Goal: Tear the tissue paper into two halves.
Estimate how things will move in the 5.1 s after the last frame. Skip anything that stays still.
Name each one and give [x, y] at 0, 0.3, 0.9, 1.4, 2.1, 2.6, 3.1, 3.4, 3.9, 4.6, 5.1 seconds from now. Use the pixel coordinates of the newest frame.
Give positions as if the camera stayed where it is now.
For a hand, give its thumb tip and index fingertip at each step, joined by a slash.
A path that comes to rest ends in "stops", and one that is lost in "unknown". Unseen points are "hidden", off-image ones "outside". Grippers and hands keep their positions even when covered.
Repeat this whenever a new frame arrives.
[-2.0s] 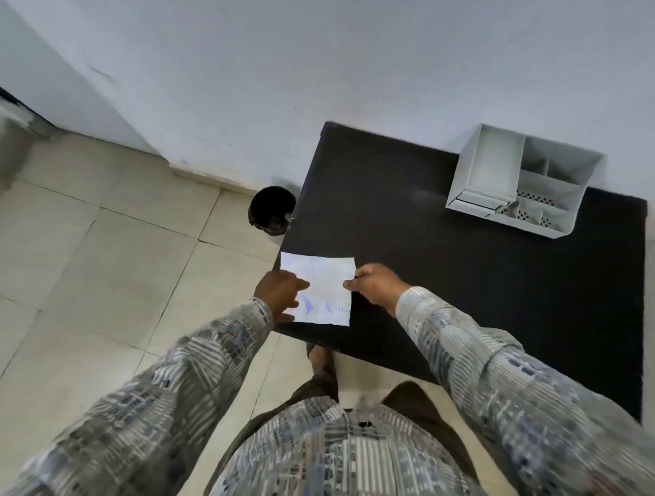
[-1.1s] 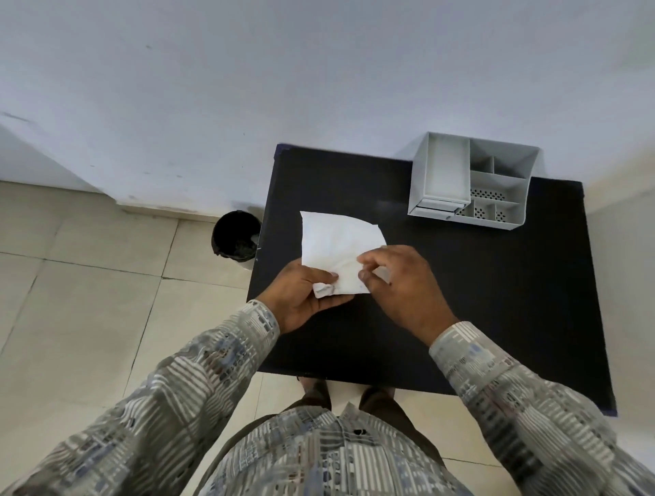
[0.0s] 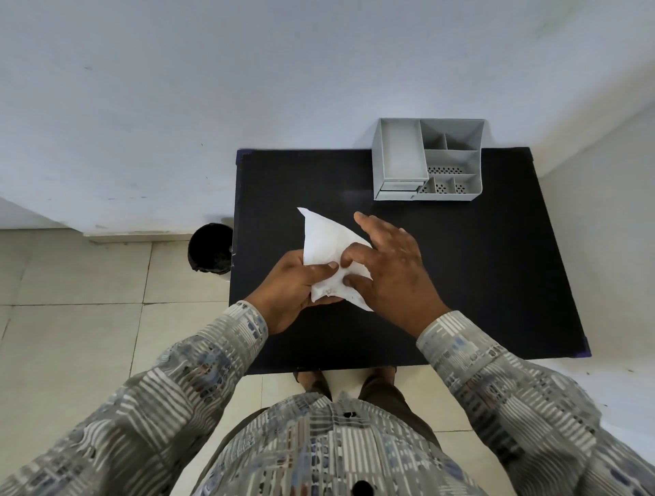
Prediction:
white tissue sheet with blue marks: [334, 256] [335, 257] [328, 245] [333, 232] [346, 243] [347, 248] [343, 242] [342, 245] [331, 275] [335, 261] [379, 260]
left hand: [332, 265]/[341, 255] [333, 267]/[340, 257] [323, 254]/[325, 243] [335, 277]/[333, 242] [342, 263]/[340, 249] [355, 282]/[347, 248] [344, 278]/[348, 253] [339, 289]/[348, 265] [342, 316]/[346, 288] [336, 265]/[345, 264] [330, 249]/[330, 252]
right hand: [346, 280]/[348, 268] [346, 281]/[350, 278] [345, 276]/[352, 265] [348, 274]/[345, 281] [358, 278]/[354, 284] [360, 286]/[372, 284] [349, 279]/[358, 294] [348, 283]/[355, 288] [352, 305]/[359, 305] [349, 295]/[337, 262] [402, 268]/[386, 260]

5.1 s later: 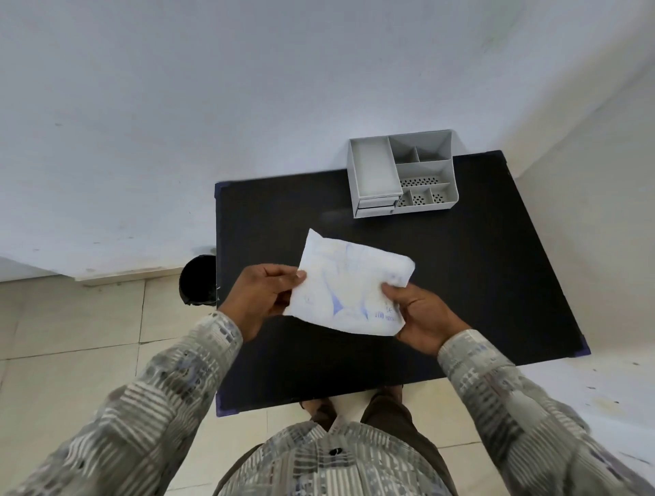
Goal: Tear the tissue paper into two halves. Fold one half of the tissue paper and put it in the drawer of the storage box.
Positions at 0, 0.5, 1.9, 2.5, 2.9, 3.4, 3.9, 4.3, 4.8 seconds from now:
white tissue sheet with blue marks: [350, 285] [319, 297] [297, 330] [297, 331] [271, 334] [272, 331] [272, 319] stops
plain white tissue piece: hidden hidden [346, 316] [351, 322] [329, 322] [372, 314] [392, 300] [403, 304] [401, 251]
left hand: [304, 277]/[306, 280] [292, 290]/[291, 297] [270, 351]/[255, 335] [268, 353]/[253, 320] [299, 357]/[301, 312] [310, 351]/[302, 303] [384, 303]/[384, 293] [403, 310]/[402, 296] [401, 263]/[404, 254]
right hand: [379, 288]/[364, 280] [357, 294]/[336, 297] [354, 326]/[349, 324] [359, 316]/[356, 314] [340, 314]/[341, 312] [397, 307]/[389, 305] [390, 244]/[384, 248] [398, 268]/[395, 256] [421, 287]/[410, 260]

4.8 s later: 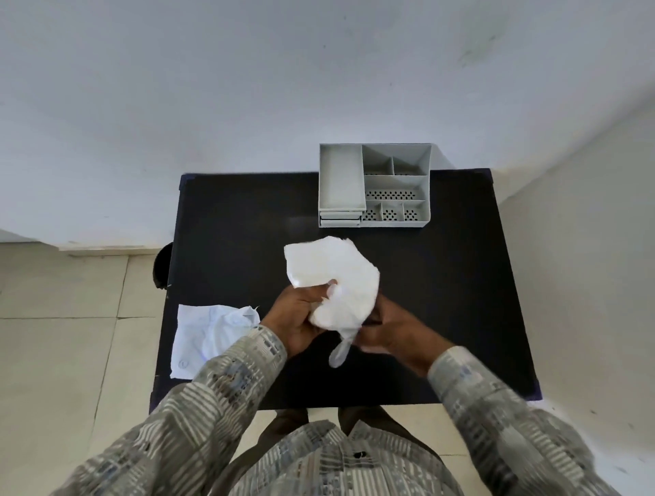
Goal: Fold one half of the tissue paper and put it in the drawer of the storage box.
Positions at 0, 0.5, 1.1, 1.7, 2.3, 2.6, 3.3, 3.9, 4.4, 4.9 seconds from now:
plain white tissue piece: [338, 280] [377, 265] [361, 257] [348, 259] [385, 266] [399, 264] [395, 254] [348, 241] [338, 235] [342, 236]
small gray storage box drawer: [341, 216] [341, 216] [341, 216] [341, 216] [341, 216] [342, 216] [344, 227] [343, 243] stops
left hand: [337, 293]/[345, 282] [389, 282]/[377, 266] [373, 274]/[366, 259] [340, 247]/[332, 239] [333, 225]/[336, 222] [340, 220]/[338, 218] [329, 237]/[329, 237] [320, 259]/[324, 266] [334, 251]/[326, 241] [326, 245]/[330, 245]
right hand: [345, 325]/[347, 290] [385, 295]/[380, 280] [370, 273]/[369, 234] [371, 272]/[365, 247] [407, 287]/[401, 269] [421, 284]/[416, 267] [415, 273]/[408, 256] [362, 255]/[361, 240] [348, 252]/[354, 236] [357, 251]/[356, 238]

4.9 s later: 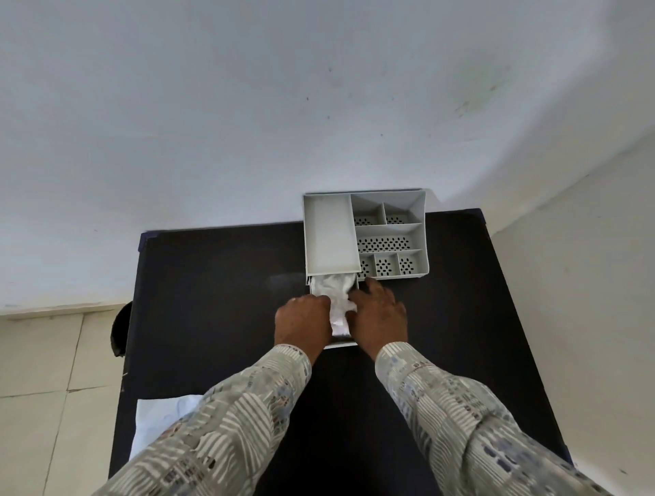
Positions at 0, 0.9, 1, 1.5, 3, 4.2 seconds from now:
plain white tissue piece: [336, 301] [338, 302] [337, 302] [336, 296] [335, 283] hidden
small gray storage box drawer: [334, 312] [334, 312] [337, 308] [335, 302] [335, 289] [334, 275]
left hand: [318, 314]/[322, 312] [327, 340]/[332, 287] [322, 339]/[328, 285] [319, 327]/[331, 275] [332, 302]/[320, 275] [284, 301]/[289, 290]
right hand: [354, 317]/[351, 299] [356, 351]/[344, 304] [359, 350]/[343, 303] [362, 331]/[350, 290] [354, 316]/[351, 275] [331, 312]/[328, 282]

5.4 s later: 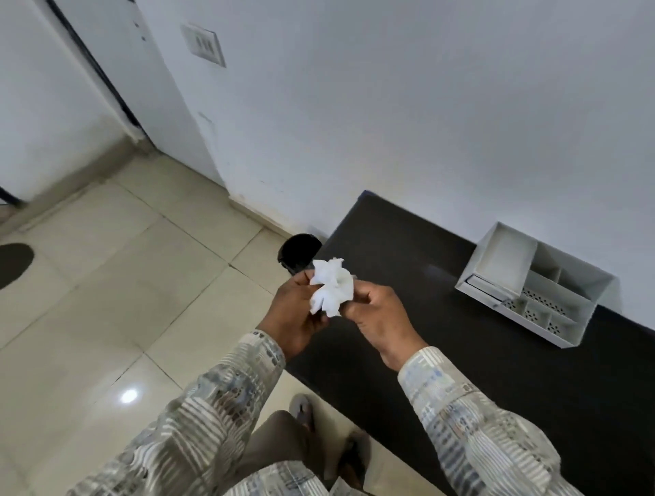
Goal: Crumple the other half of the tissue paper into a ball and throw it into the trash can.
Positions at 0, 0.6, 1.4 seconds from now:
white tissue sheet with blue marks: [331, 286] [215, 231] [278, 195]
left hand: [325, 285]/[335, 278] [212, 237]/[212, 240] [252, 184]/[256, 197]
right hand: [327, 304]/[326, 286] [223, 236]/[224, 237] [284, 200]/[280, 200]

